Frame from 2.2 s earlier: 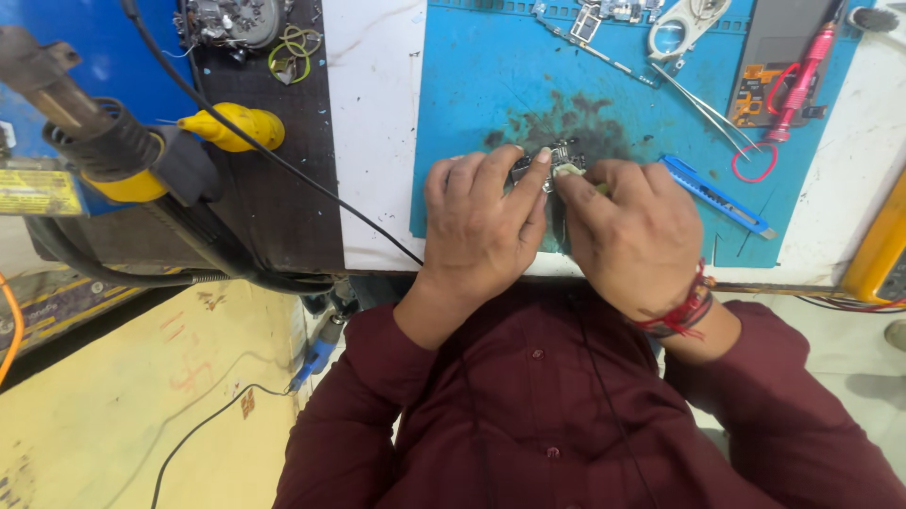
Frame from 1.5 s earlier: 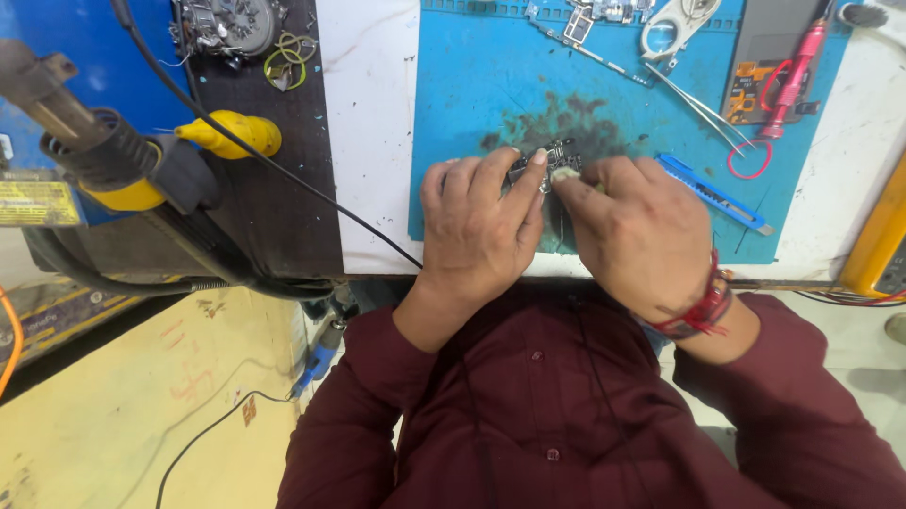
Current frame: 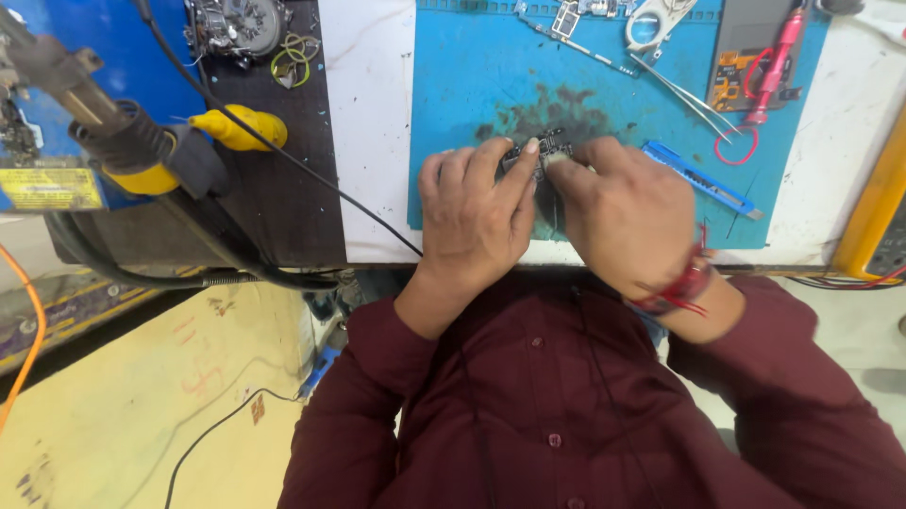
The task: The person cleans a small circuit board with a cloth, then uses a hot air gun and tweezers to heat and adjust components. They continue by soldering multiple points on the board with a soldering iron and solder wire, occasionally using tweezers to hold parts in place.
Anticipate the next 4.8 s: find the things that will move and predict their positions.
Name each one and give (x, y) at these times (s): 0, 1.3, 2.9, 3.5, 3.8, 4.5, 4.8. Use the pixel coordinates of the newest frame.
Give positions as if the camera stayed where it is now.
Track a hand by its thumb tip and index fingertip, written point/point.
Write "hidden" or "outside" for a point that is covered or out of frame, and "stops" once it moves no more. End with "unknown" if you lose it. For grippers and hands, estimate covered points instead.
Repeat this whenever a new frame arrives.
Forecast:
small circuit board: (541, 153) (544, 159) (558, 169) (558, 169) (550, 151) (544, 156) (544, 158)
light green cloth: (556, 161) (714, 34) stops
metal tweezers: (682, 98) hidden (697, 89) (718, 129) (600, 110) (568, 102) (566, 100)
blue utility knife: (702, 180) (678, 84) (665, 128) stops
left hand: (530, 183)/(534, 143) (557, 162)/(533, 95) outside (541, 193)/(556, 159) (540, 205)/(554, 187) (548, 206)/(558, 184) (553, 211)/(563, 187)
right hand: (566, 189)/(549, 172) (654, 80)/(687, 49) (779, 129)/(792, 139) (685, 148)/(667, 147) (604, 134)/(620, 116) (570, 133)/(606, 125) (569, 135)/(604, 126)

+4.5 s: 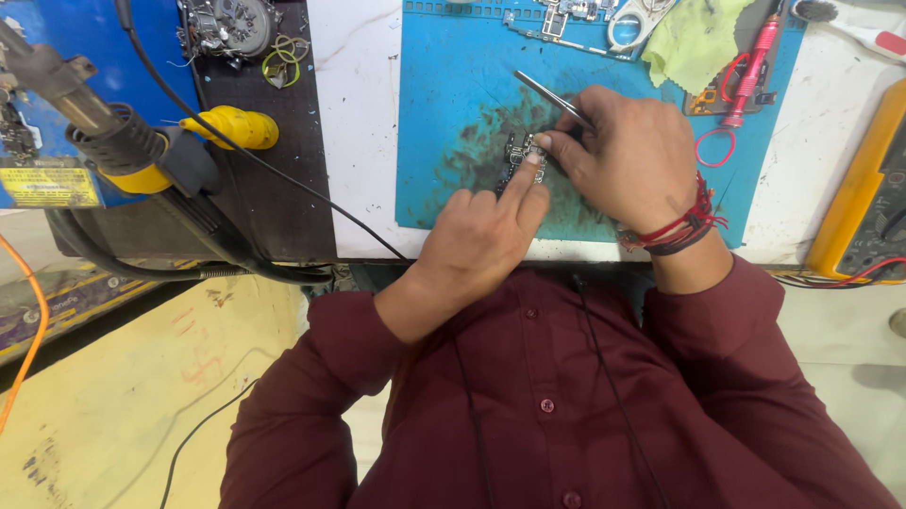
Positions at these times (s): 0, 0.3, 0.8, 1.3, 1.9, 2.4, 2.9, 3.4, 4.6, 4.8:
metal tweezers: (556, 102) (557, 102) (627, 83) (672, 214) (484, 276) (417, 336) (650, 231) (594, 199) (589, 204) (588, 203)
black and yellow hot air gun: (132, 164) (132, 164) (132, 164) (116, 149) (536, 240) (470, 278) (464, 175) (481, 113) stops
left hand: (521, 210)/(530, 189) (525, 215)/(535, 193) (227, 278)/(211, 283) (212, 251)/(192, 240) (479, 348)/(448, 329) (435, 361)/(403, 293) (374, 235)/(384, 204) outside/(458, 50) (459, 10)/(472, 35) (460, 11)/(473, 41)
right hand: (543, 141)/(577, 133) (541, 143)/(574, 135) (605, 101)/(609, 130) (665, 211)/(673, 197) (503, 305)/(480, 302) (452, 363)/(427, 361) (642, 234)/(648, 198) (577, 191)/(581, 175) (569, 191)/(574, 185) (567, 191)/(572, 181)

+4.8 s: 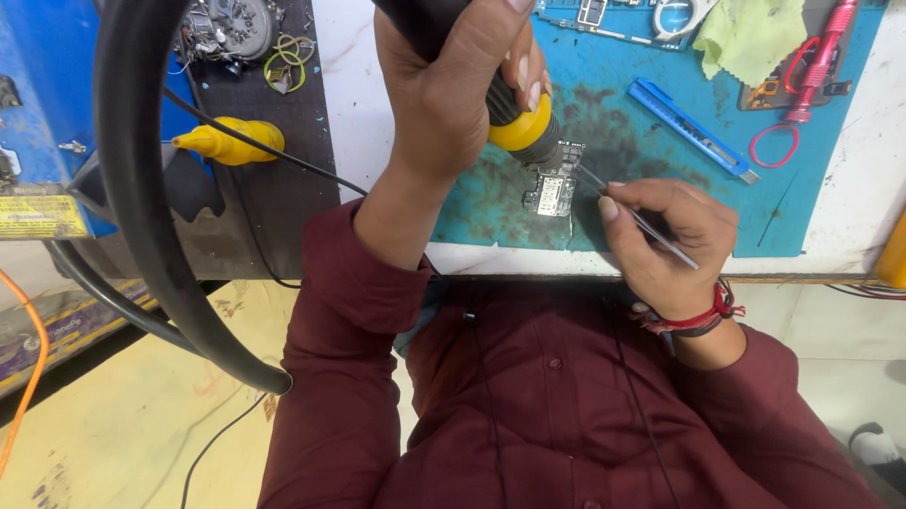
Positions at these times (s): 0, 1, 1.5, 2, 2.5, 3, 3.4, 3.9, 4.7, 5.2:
left hand: outside/(523, 35) outside/(517, 36) outside/(507, 40) (522, 2)/(525, 40) (529, 7)/(532, 44) (529, 7)/(532, 44) (525, 7)/(533, 41) outside/(508, 52) outside/(499, 47) outside/(505, 56)

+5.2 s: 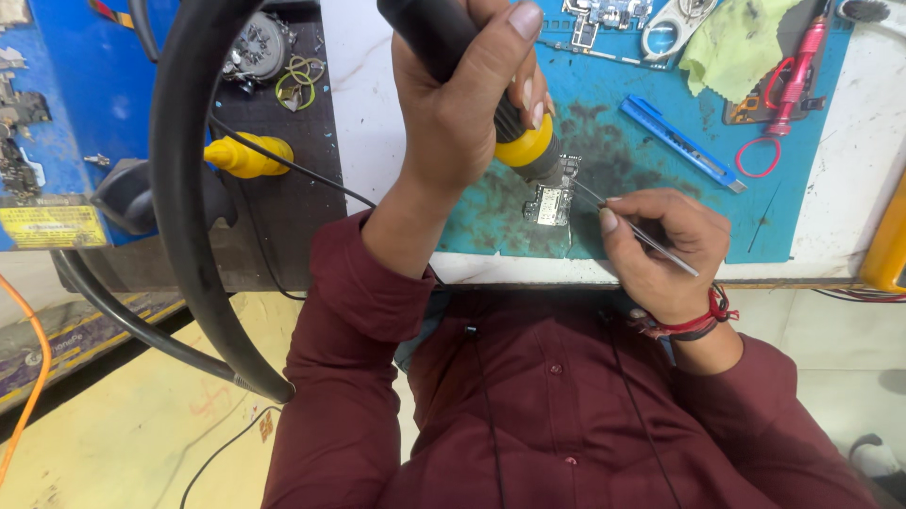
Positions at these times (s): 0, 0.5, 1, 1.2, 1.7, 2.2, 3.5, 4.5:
metal tweezers: (634, 228) (638, 230) (635, 222) (634, 223) (630, 223) (632, 229) (639, 223) (659, 237)
black and yellow hot air gun: (524, 143) (531, 148) (530, 147) (525, 143) (520, 139) (522, 142) (533, 146) (162, 194)
left hand: (522, 18)/(511, 72) (534, 27)/(520, 75) (532, 27)/(518, 75) (524, 25)/(512, 70) (511, 19)/(511, 67) (516, 26)/(512, 69) (527, 38)/(515, 78) (168, 316)/(149, 241)
right hand: (609, 214)/(614, 208) (611, 212)/(619, 206) (612, 208)/(618, 200) (610, 210)/(617, 200) (606, 212)/(611, 201) (607, 214)/(611, 206) (617, 205)/(626, 198) (646, 229)/(649, 222)

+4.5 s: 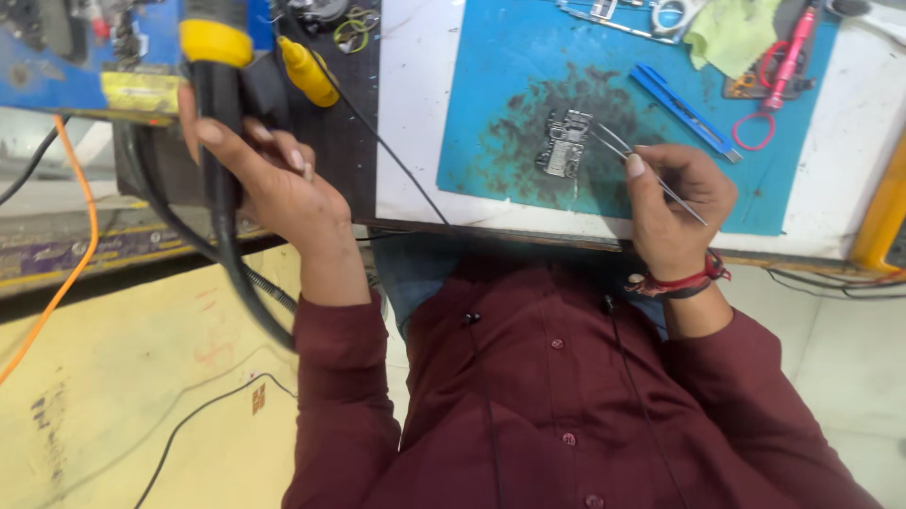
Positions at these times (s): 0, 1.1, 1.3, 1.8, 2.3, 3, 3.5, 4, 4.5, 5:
small circuit board: (565, 144) (594, 141) (590, 135) (578, 128) (563, 120) (584, 122) (580, 123) (579, 108) stops
metal tweezers: (650, 173) (655, 177) (677, 157) (732, 42) stops
black and yellow hot air gun: (217, 42) (216, 72) stops
dark grey soldering iron: hidden outside outside outside outside (730, 231) (720, 201) (684, 185) stops
left hand: (200, 152)/(193, 102) (570, 163)/(597, 112) (549, 158)/(580, 109) (551, 168)/(560, 140) (456, 319)/(451, 309) (553, 151)/(560, 121) (556, 152)/(560, 105) (555, 145)/(571, 116) stops
right hand: (637, 159)/(641, 155) (655, 158)/(657, 148) (676, 134)/(688, 109) (506, 39)/outside outside (690, 220)/(700, 205) (695, 205)/(706, 186) (632, 169)/(646, 168) (628, 172)/(640, 170) (627, 172)/(638, 171)

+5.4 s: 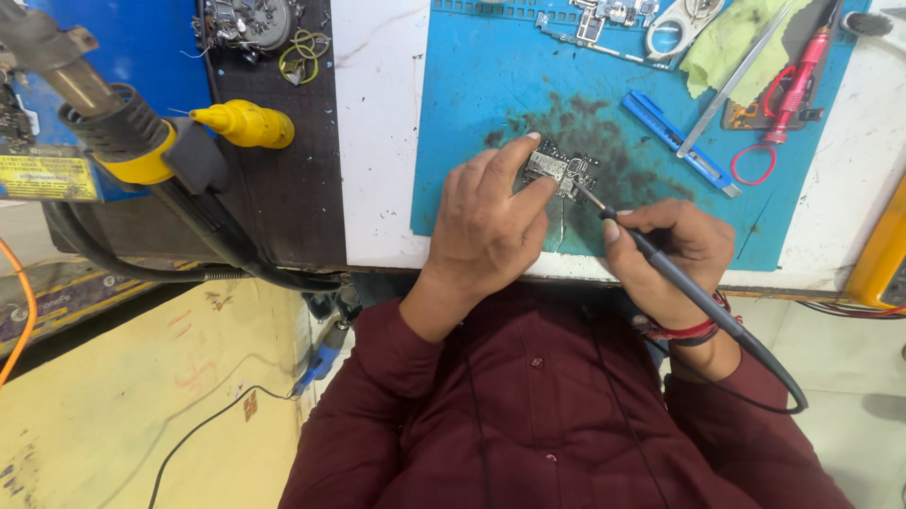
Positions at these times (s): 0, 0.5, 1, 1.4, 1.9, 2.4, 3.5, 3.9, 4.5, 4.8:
dark grey soldering iron: (668, 270) (668, 273) (666, 271) (666, 274) (663, 266) (659, 265) (654, 265) (658, 267) (646, 266) (647, 269)
right hand: (614, 221)/(625, 220) (615, 221)/(626, 218) (613, 222)/(623, 218) (610, 225)/(620, 221) (609, 222)/(620, 218) (607, 223)/(617, 215) (604, 225)/(615, 214) (596, 219)/(615, 207) (589, 215)/(607, 214) (590, 215)/(608, 214)

